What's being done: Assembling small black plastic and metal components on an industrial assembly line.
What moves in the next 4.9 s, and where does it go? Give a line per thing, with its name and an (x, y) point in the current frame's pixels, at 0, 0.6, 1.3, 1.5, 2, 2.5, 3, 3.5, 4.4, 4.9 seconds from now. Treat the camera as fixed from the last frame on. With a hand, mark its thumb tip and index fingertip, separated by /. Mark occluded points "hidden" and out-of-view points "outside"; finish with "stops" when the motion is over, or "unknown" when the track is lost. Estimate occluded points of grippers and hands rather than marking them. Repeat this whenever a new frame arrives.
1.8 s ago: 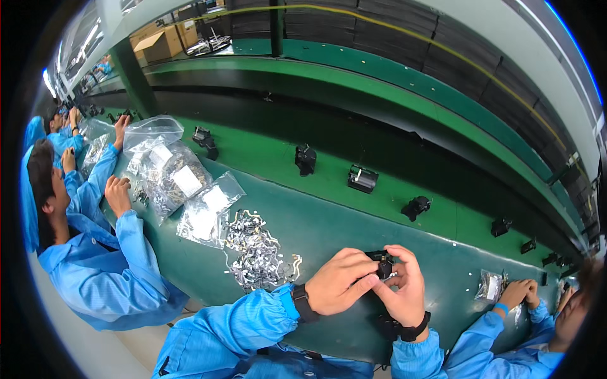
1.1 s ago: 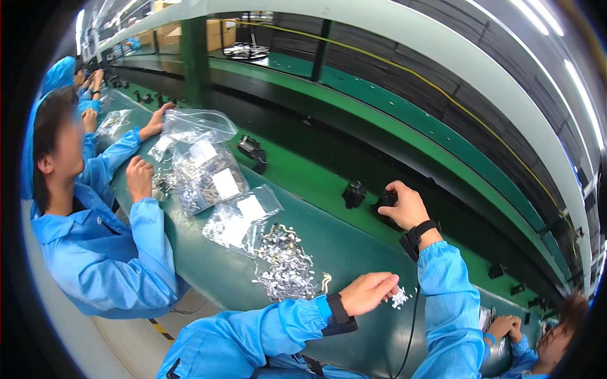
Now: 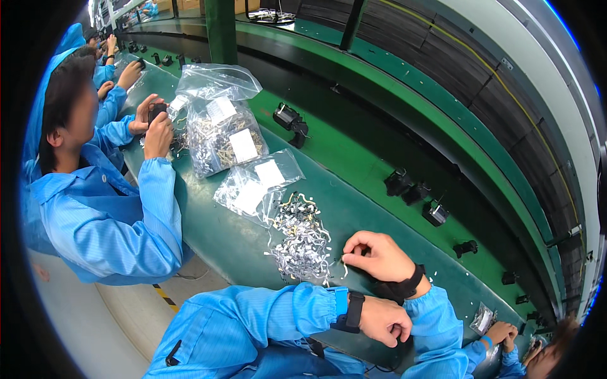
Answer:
black plastic housing: (285, 117) (285, 117) (285, 117) (285, 117) (285, 117) (285, 117) (285, 117) (285, 117) (285, 117) (362, 163)
thin flex ribbon cable: (344, 269) (421, 288) (413, 288) (414, 288) (414, 285) (416, 286) (412, 272) (415, 272) (457, 225) (375, 132)
left hand: (393, 345)/(400, 340) (412, 296)/(412, 294) (403, 291)/(406, 285) (402, 292)/(405, 288) (404, 289)/(408, 283) (403, 293)/(410, 287) (402, 276)/(404, 272) (407, 273)/(408, 272) (413, 260)/(416, 275) (411, 263)/(415, 275)
right hand: (346, 261)/(348, 252) (432, 286)/(434, 282) (409, 295)/(415, 289) (412, 292)/(418, 288) (409, 293)/(417, 287) (412, 292)/(418, 288) (415, 287)/(418, 285) (421, 286)/(424, 279) (466, 230)/(459, 228) (371, 170)/(384, 133)

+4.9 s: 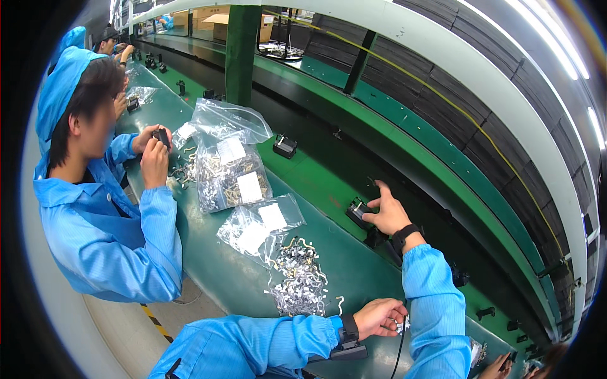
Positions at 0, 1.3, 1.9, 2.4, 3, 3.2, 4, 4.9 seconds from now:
black plastic housing: (359, 213) (396, 316) (393, 321) (392, 320) (394, 318) (393, 318) (392, 312) (400, 316)
thin flex ribbon cable: (372, 181) (391, 341) (392, 339) (393, 337) (392, 337) (391, 336) (390, 332) (379, 338)
left hand: (400, 303)/(404, 314) (395, 303)/(397, 300) (395, 318)/(400, 309) (395, 318)/(400, 308) (396, 315)/(397, 308) (396, 314)/(398, 308) (393, 304)/(393, 300) (396, 324)/(399, 306)
right hand: (366, 217)/(380, 181) (393, 345)/(397, 342) (391, 341)/(395, 339) (389, 339)/(393, 336) (387, 338)/(393, 332) (387, 337)/(393, 332) (385, 335)/(390, 328) (376, 344)/(379, 334)

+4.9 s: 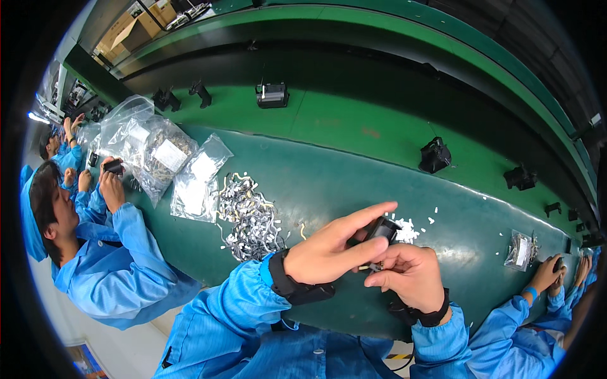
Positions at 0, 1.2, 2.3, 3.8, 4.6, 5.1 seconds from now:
black plastic housing: (381, 234) (378, 251) (378, 253) (375, 233) (393, 240) (390, 233)
thin flex ribbon cable: (371, 267) (383, 269) (383, 272) (380, 250) (389, 247) (394, 245)
left hand: (383, 246)/(388, 213) (380, 256)/(391, 228) (380, 265)/(393, 230) (373, 242)/(381, 209) (382, 258)/(391, 227) (378, 258)/(381, 245)
right hand: (368, 277)/(371, 261) (392, 268)/(389, 247) (391, 273)/(388, 255) (382, 260)/(379, 254) (420, 237)/(425, 229) (397, 250)/(404, 250)

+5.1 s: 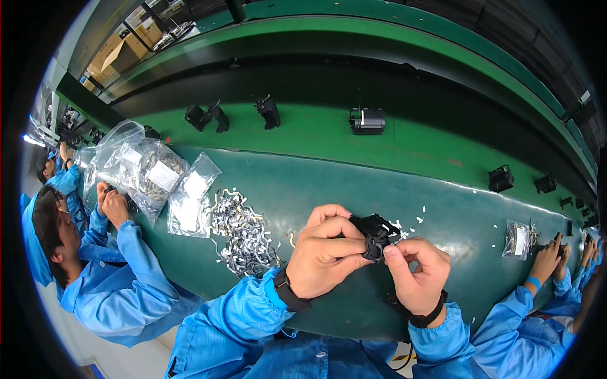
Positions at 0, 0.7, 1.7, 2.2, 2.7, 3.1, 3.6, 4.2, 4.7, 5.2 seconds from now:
black plastic housing: (377, 236) (373, 249) (366, 248) (372, 248) (382, 226) (393, 214) (401, 119) (428, 127) stops
thin flex ribbon cable: (381, 247) (377, 259) hidden hidden hidden hidden hidden hidden hidden hidden
thin flex ribbon cable: (291, 240) (291, 240) (291, 240) (291, 240) (291, 240) (291, 240) (291, 240) (294, 246) (375, 243) (375, 243)
left hand: (367, 261)/(368, 248) (366, 274)/(364, 258) (363, 263)/(367, 251) (361, 260)/(367, 253) (367, 252)/(382, 236) (359, 235)/(379, 220) (373, 228)/(391, 230) (379, 280)/(395, 267) (373, 249)/(373, 233) (369, 250)/(368, 237)
right hand: (384, 252)/(392, 251) (384, 254)/(393, 231) (369, 268)/(377, 252) (366, 271)/(377, 257) (381, 251)/(393, 222) (385, 235)/(405, 193) (396, 134)/(404, 97) (303, 236)/(298, 224) (391, 225)/(389, 216) (380, 236)/(378, 237)

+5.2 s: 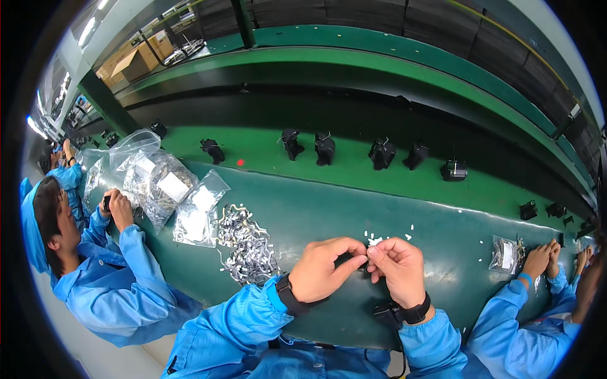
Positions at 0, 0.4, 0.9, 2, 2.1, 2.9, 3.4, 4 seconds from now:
thin flex ribbon cable: (367, 255) (364, 249) (366, 251) (368, 261) (371, 261) (375, 246) (379, 247) (383, 245)
left hand: (362, 261)/(361, 250) (357, 253)/(357, 243) (360, 259)/(361, 241) (362, 255)/(368, 247) (365, 255)/(371, 247) (371, 252)/(372, 247) (371, 256)/(374, 248) (374, 253)/(376, 244)
right hand: (372, 249)/(370, 251) (368, 256)/(372, 246) (372, 253)/(372, 249) (374, 259)/(374, 245) (376, 259)/(376, 245) (382, 245)/(381, 244) (383, 249)/(381, 244) (389, 241)/(384, 238)

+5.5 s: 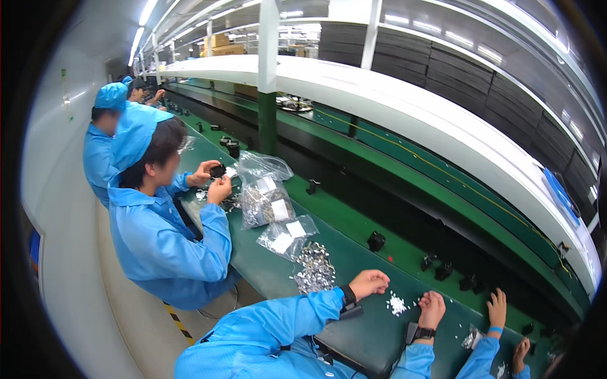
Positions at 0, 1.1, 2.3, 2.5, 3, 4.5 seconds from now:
left hand: (386, 282)/(388, 281) (374, 286)/(377, 287) (386, 292)/(389, 292) (385, 290)/(388, 291) (384, 290)/(387, 290) (329, 211)/(326, 201)

